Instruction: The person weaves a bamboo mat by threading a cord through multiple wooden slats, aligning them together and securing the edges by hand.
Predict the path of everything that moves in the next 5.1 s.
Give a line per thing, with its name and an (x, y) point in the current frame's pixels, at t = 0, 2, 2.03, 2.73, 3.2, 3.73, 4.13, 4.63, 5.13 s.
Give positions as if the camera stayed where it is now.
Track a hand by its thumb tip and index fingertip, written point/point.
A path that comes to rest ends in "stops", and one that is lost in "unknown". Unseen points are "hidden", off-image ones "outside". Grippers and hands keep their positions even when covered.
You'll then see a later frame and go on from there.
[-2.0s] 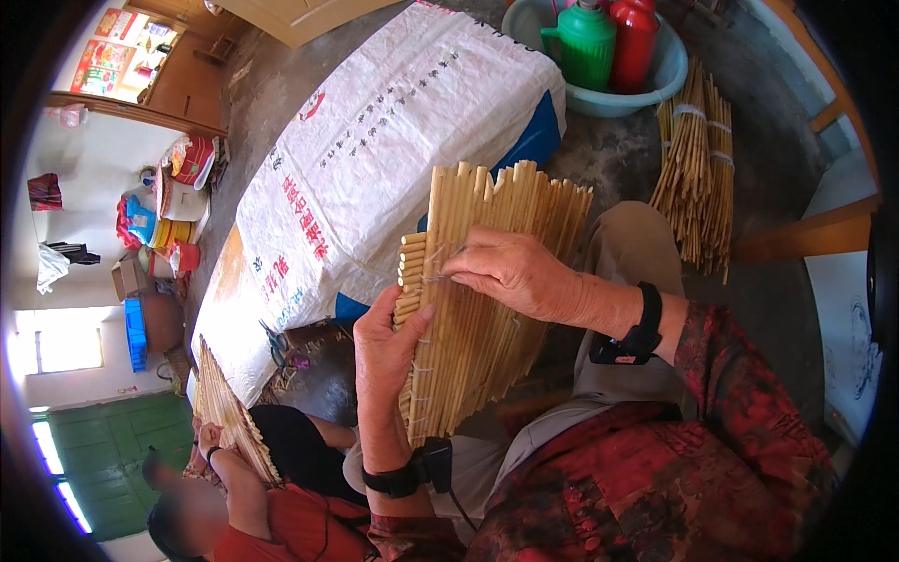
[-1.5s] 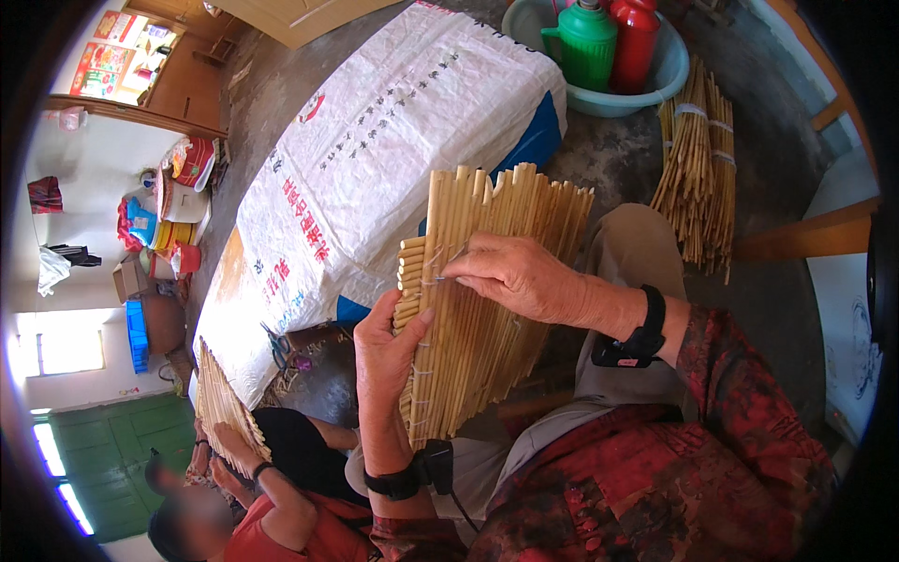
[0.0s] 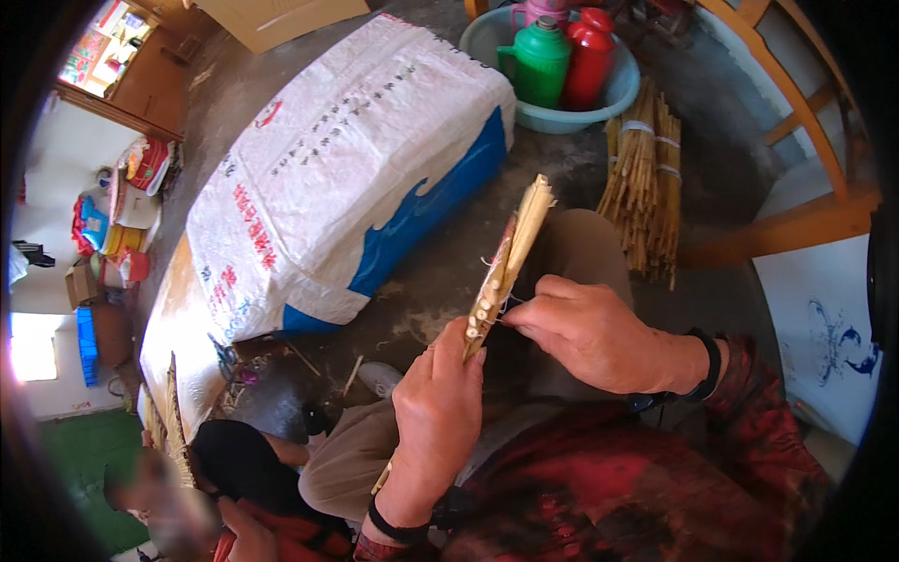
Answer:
left hand: (476, 360)/(459, 322) (540, 380)/(533, 351) (541, 380)/(534, 350) (536, 379)/(532, 356) (531, 376)/(528, 354) (530, 377)/(525, 352) (531, 380)/(525, 356) (530, 383)/(524, 361) (531, 400)/(528, 378)
right hand: (528, 330)/(511, 325) (613, 378)/(599, 364) (614, 377)/(599, 363) (606, 371)/(589, 356) (598, 366)/(581, 352) (595, 362)/(575, 350) (585, 370)/(570, 354) (594, 373)/(582, 352) (587, 392)/(577, 363)

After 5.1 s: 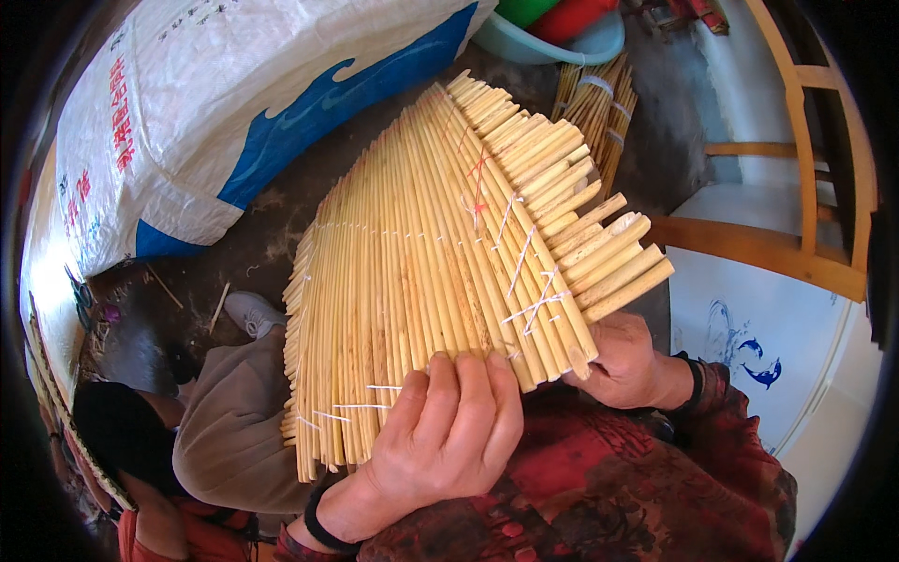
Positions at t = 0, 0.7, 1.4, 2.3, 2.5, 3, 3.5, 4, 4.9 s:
woven bamboo slat mat: (428, 260) (426, 289) (419, 277) (436, 267) (429, 270) (436, 281) (388, 203) (338, 199) (321, 181)
metal sewing needle: hidden hidden hidden hidden hidden (513, 357) (538, 292) (316, 168) (297, 133)
white binding cord: hidden hidden hidden hidden hidden (520, 352) (511, 341) (340, 126) (327, 103)
left hand: (488, 386)/(489, 360) (471, 419)/(473, 400) (460, 372)/(458, 358) (465, 355)/(462, 348) (455, 359)/(454, 350) (463, 366)/(456, 368) (346, 276)/(297, 278) (268, 185)/(241, 169) (264, 165)/(245, 148)
right hand: (548, 373)/(540, 337) (530, 403)/(507, 369) (516, 363)/(511, 348) (512, 352)/(509, 330) (509, 356)/(508, 338) (528, 384)/(546, 369) (562, 338)/(562, 322) (372, 201)/(372, 180) (367, 164)/(329, 126)

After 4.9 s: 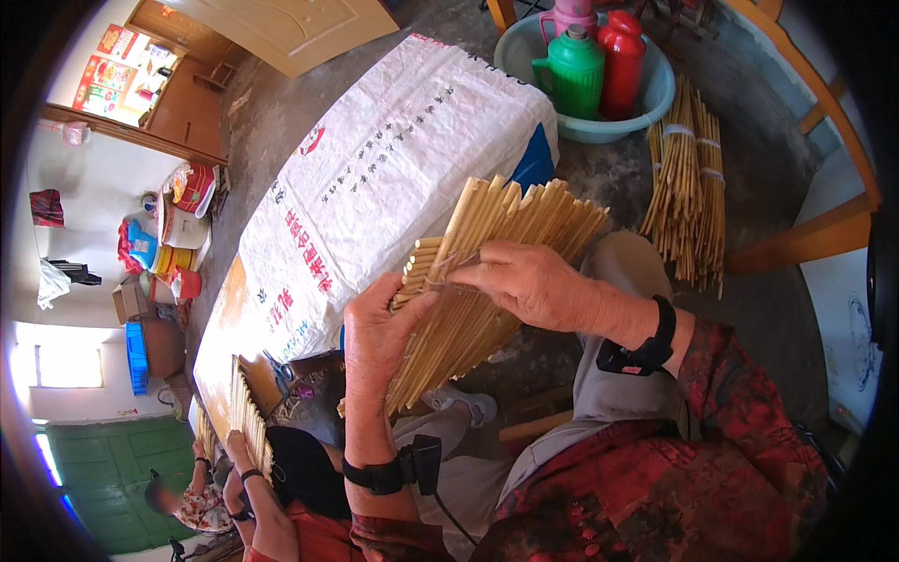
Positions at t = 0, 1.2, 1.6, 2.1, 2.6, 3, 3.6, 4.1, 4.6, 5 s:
woven bamboo slat mat: (464, 302) (463, 297) (459, 299) (488, 290) (526, 330) (530, 338) (535, 336) (533, 338) (528, 343) (536, 348)
metal sewing needle: (441, 282) (441, 279) (439, 282) (487, 293) (564, 347) (585, 358) (604, 366) (603, 377) hidden hidden
white binding cord: (452, 264) (451, 261) (449, 262) (496, 272) (580, 327) (588, 347) (617, 348) (619, 355) (616, 362) (614, 367)
left hand: (429, 298)/(416, 289) (429, 297)/(415, 291) (427, 297)/(414, 293) (469, 317)/(452, 301) (539, 369)/(527, 348) (545, 372)/(531, 353) (566, 383)/(554, 364) (557, 394)/(551, 373) (561, 401)/(554, 379) (572, 422)/(571, 387)
right hand: (483, 291)/(456, 276) (480, 287)/(455, 273) (481, 289)/(453, 274) (528, 305)/(518, 294) (595, 362)/(581, 349) (610, 376)/(603, 359) (626, 386)/(620, 369) (620, 390)/(610, 375) (609, 388)/(604, 379) (627, 380)/(617, 365)

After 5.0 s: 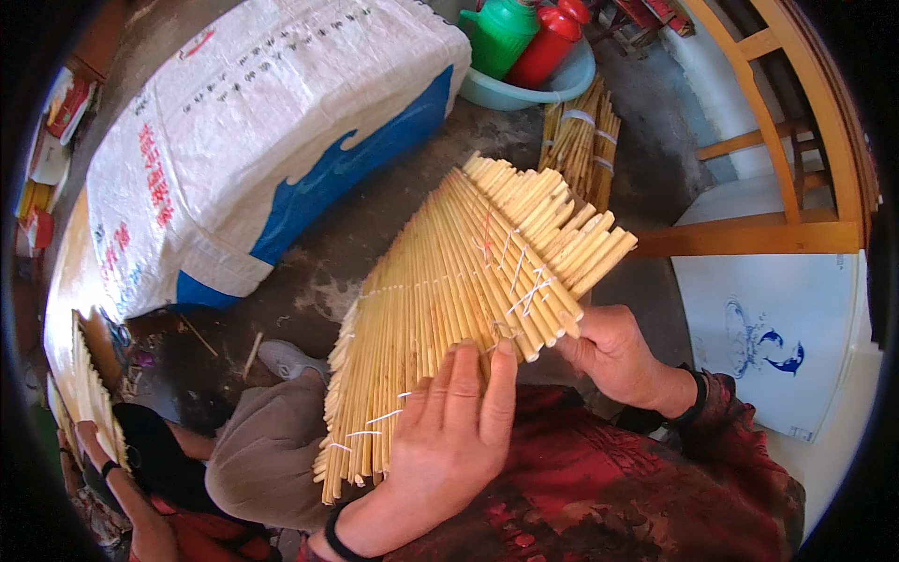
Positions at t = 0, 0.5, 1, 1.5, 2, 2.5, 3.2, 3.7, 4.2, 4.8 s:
woven bamboo slat mat: (438, 298) (444, 304) (444, 293) (452, 283) (443, 294) (291, 369) (277, 422) (274, 415) (276, 412) (261, 415)
metal sewing needle: hidden hidden hidden hidden hidden (298, 330) (323, 377) (323, 378) (243, 167) hidden
white binding cord: (528, 327) (522, 334) (531, 290) (539, 326) (527, 329) (445, 362) (337, 396) (323, 373) (305, 338) (343, 373)
left hand: (488, 392)/(489, 349) (480, 412)/(482, 368) (515, 360)/(514, 319) (509, 341)/(516, 309) (473, 330)/(477, 312) (295, 391)/(293, 375) (322, 443)/(317, 426) (332, 443)/(324, 426) (323, 439)/(315, 423) (317, 422)/(313, 415)
right hand: (547, 342)/(533, 324) (573, 324)/(559, 317) (554, 324)/(544, 321) (544, 306)/(535, 309) (542, 302)/(506, 288) (488, 268)/(476, 271) (338, 398)/(345, 395) (326, 398)/(348, 387) (257, 172)/(255, 220) (348, 364)/(317, 353)

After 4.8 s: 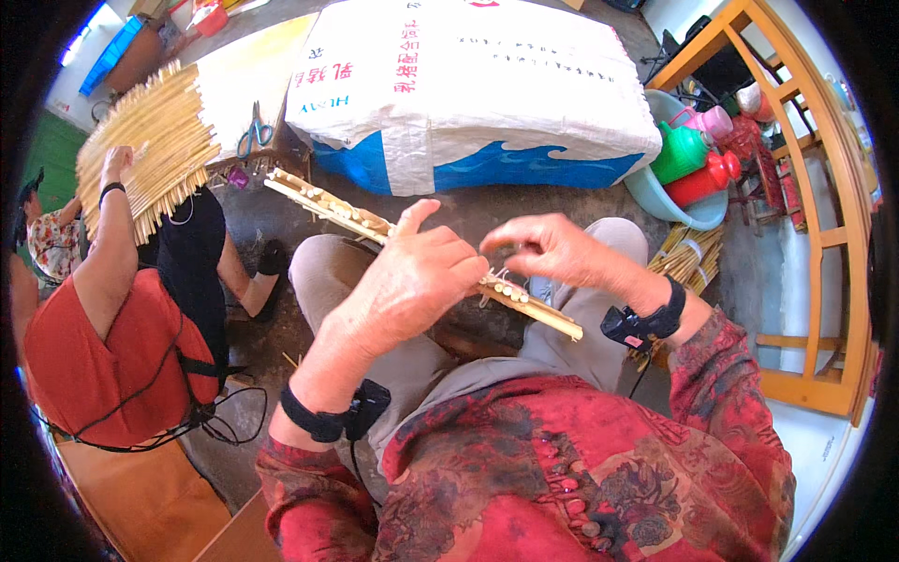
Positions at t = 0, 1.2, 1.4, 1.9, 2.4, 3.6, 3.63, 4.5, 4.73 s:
woven bamboo slat mat: (421, 253) (446, 253) (445, 249) (441, 250) (437, 244) (420, 259) stops
metal sewing needle: hidden (475, 272) (477, 267) (484, 252) (493, 234) (456, 306) stops
white binding cord: (497, 275) (472, 285) (478, 306) (502, 293) (496, 246) (476, 247) stops
left hand: (458, 292)/(474, 278) (447, 321)/(461, 293) (444, 318)/(457, 293) (440, 326)/(462, 297) (449, 317)/(460, 302) (414, 325)/(421, 306) stops
right hand: (510, 270)/(489, 250) (497, 280)/(482, 275) (480, 293)/(460, 284) (521, 288)/(515, 296) (507, 226)/(510, 265) (492, 303)/(478, 311) stops

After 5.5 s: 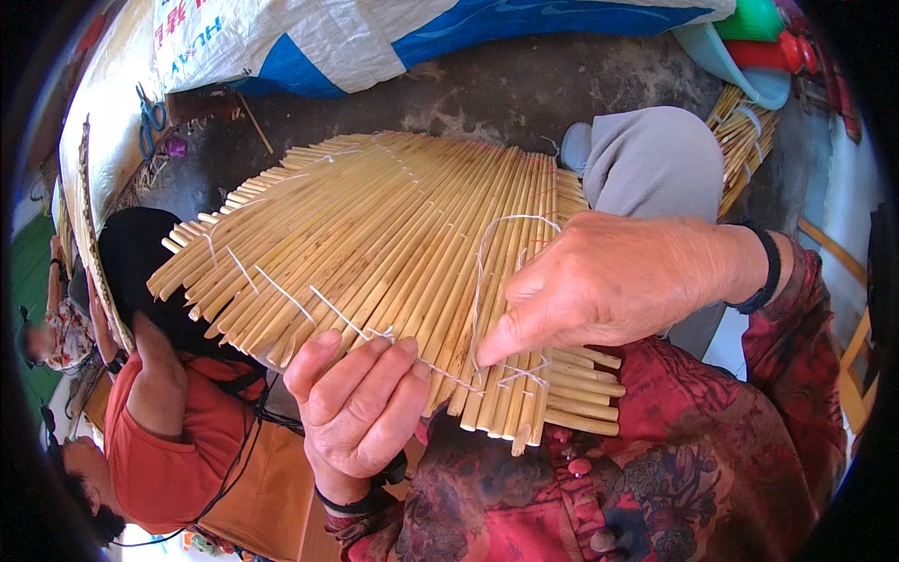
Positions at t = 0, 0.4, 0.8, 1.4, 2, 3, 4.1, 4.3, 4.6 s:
woven bamboo slat mat: (400, 267) (404, 266) (401, 266) (390, 266) (357, 238) (350, 222) stops
white binding cord: (487, 235) (491, 236) (487, 240) (487, 237) (529, 201) (577, 190) (567, 188) stops
left hand: (416, 379)/(422, 374) (417, 380)/(422, 374) (417, 379)/(423, 373) (434, 375)/(441, 356) (456, 271)/(449, 254) (472, 253)/(464, 235) (457, 256)/(453, 251) stops
right hand: (532, 361)/(501, 363) (534, 364)/(501, 369) (530, 371)/(502, 367) (584, 341)/(555, 336) (586, 238)/(550, 232) (631, 193)/(586, 194) (642, 212)/(578, 228) (635, 214)/(572, 231) (631, 214)/(567, 229)

